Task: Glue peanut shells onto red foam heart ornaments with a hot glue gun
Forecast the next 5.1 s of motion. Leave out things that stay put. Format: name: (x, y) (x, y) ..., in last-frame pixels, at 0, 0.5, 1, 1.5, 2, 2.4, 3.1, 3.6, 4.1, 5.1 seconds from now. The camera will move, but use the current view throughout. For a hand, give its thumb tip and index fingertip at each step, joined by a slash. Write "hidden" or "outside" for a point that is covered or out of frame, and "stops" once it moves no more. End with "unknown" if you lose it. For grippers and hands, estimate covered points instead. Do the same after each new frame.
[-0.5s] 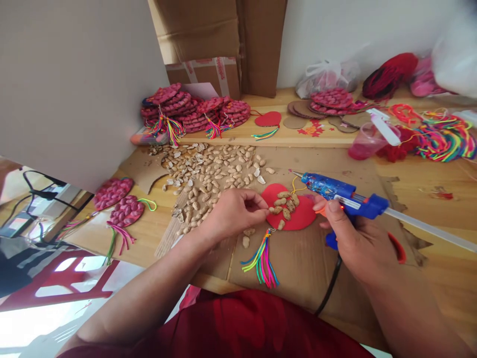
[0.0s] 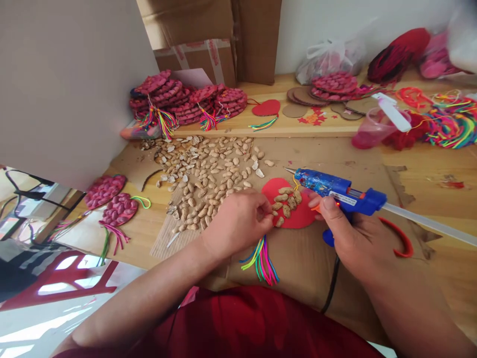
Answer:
left hand: (266, 214)/(270, 216) (267, 214)/(270, 217) (267, 214)/(267, 218) (265, 209)/(270, 212) (271, 213)/(275, 216) (270, 212)/(273, 217) (268, 213)/(273, 218) (267, 213)/(272, 218) (269, 213)/(271, 218) (276, 220)/(278, 221)
right hand: (322, 197)/(312, 202) (317, 199)/(305, 200) stops

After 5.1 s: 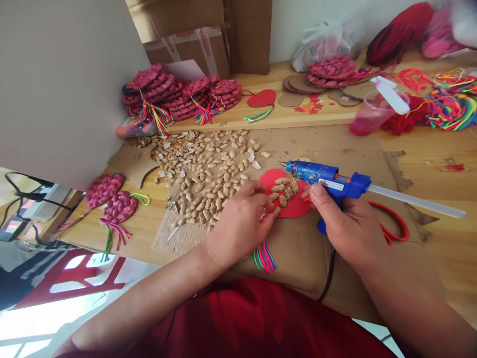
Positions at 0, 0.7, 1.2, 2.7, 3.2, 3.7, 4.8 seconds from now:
blue hot glue gun: (329, 180) (327, 183) (336, 180) hidden hidden hidden (353, 211)
peanut shell: (276, 212) hidden hidden (267, 174) stops
left hand: (273, 210)/(275, 212) (275, 208)/(275, 209) (272, 210)/(274, 212) (264, 170)/(265, 175) (265, 171)/(267, 175) (265, 172)/(267, 175) (262, 171)/(265, 178)

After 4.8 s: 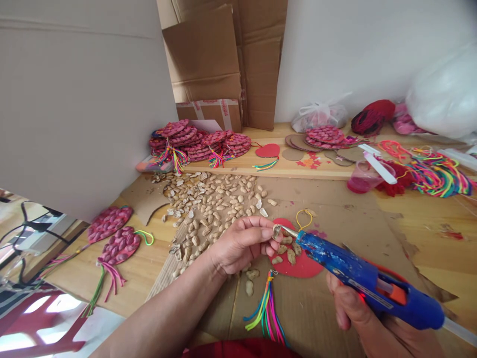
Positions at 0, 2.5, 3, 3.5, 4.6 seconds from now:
blue hot glue gun: (365, 280) hidden hidden (353, 288) (351, 242)
peanut shell: (277, 233) (275, 226) (274, 226) (275, 225) (270, 243)
left hand: (275, 231)/(275, 234) (271, 226)/(271, 228) (271, 226)/(271, 227) (273, 225)/(272, 229) (273, 248)/(269, 249)

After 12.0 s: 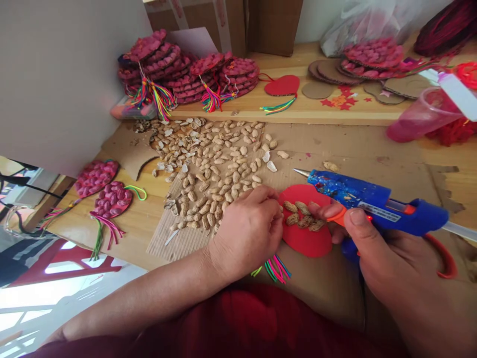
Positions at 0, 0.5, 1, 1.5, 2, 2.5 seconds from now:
blue hot glue gun: (374, 204) (455, 234) outside (449, 210) (415, 208) (410, 207)
red foam heart ornament with tassel: (305, 220) (306, 220) (309, 221) (306, 213) (305, 207) (303, 206)
peanut shell: hidden (279, 207) (280, 218) (294, 230) hidden hidden
left hand: (276, 215)/(279, 222) (271, 202)/(282, 189) (270, 215)/(285, 192) (269, 234)/(295, 228) (286, 245)/(306, 228) (296, 248)/(301, 231)
right hand: (340, 209)/(328, 207) (425, 230)/(381, 225) outside/(394, 246) (460, 197)/(379, 204) (405, 206)/(359, 209) (402, 205)/(357, 209)

